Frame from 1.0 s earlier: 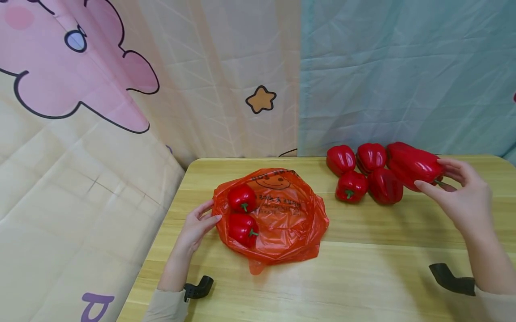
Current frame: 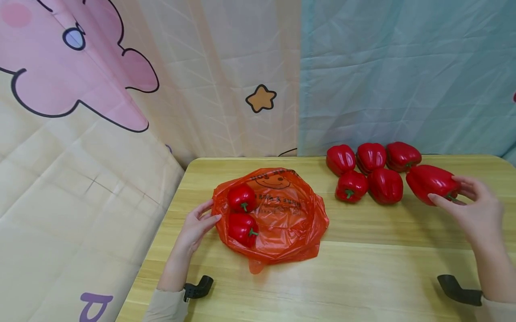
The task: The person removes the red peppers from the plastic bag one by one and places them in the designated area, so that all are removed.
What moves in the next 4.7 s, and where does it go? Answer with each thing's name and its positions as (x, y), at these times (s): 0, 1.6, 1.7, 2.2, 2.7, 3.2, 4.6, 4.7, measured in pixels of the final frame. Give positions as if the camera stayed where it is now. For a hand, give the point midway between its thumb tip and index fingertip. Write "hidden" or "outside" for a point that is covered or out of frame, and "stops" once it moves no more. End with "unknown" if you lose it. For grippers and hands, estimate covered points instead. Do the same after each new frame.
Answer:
red bell pepper: (432, 184) (424, 188) (424, 188) (423, 186) stops
right hand: (445, 183) (432, 185) (432, 185) (431, 183) (427, 168) (382, 167) (253, 218) (249, 221)

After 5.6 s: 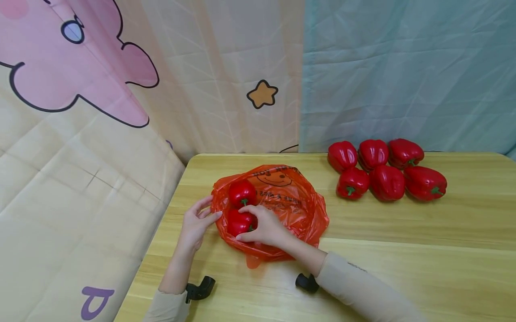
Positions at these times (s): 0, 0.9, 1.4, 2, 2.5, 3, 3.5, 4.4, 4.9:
red bell pepper: (241, 224) (243, 223) (249, 220) (263, 211) (281, 203) (307, 196) (333, 199) (363, 208) (365, 214)
right hand: (234, 225) (237, 226) (246, 223) (261, 214) (282, 205) (311, 200) (338, 198) (370, 206) (373, 212)

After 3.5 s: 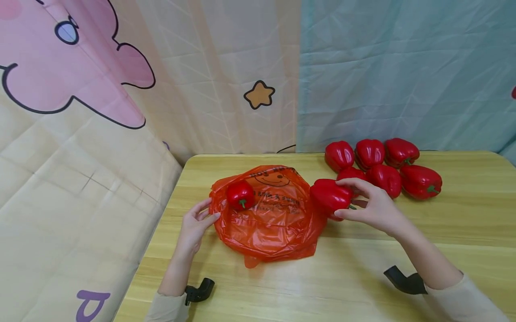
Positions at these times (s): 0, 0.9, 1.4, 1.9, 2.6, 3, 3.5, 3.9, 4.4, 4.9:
red bell pepper: (331, 199) (361, 207) (363, 213) stops
right hand: (336, 197) (368, 205) (370, 211) (369, 212) (366, 209) (367, 208) (368, 202) (359, 191) (315, 181) (272, 186)

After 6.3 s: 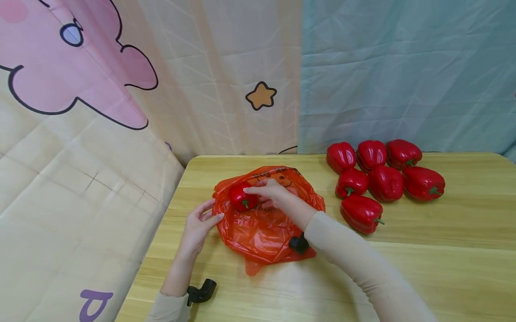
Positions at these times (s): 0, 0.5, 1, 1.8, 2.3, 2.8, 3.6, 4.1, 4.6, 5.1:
red bell pepper: (243, 197) (243, 197) (243, 197) (246, 202) (247, 203) (251, 204) (268, 197) (288, 186) (307, 181) (319, 180)
right hand: (250, 187) (250, 188) (249, 189) (249, 195) (251, 195) (257, 194) (276, 187) (297, 177) (318, 172) (332, 171)

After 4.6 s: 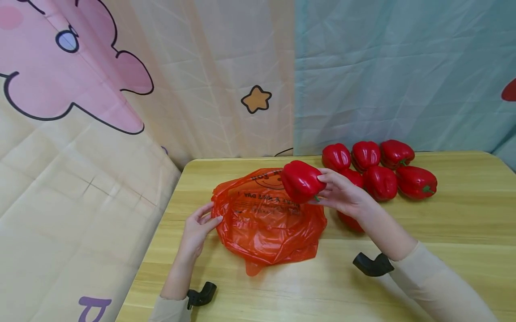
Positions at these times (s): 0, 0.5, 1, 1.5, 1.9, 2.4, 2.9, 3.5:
red bell pepper: (302, 182) (315, 180) (332, 178) (356, 177) (377, 180) (398, 191) (403, 202) hidden
right hand: (313, 173) (327, 172) (346, 170) (372, 171) (393, 176) (415, 187) (418, 198) unknown

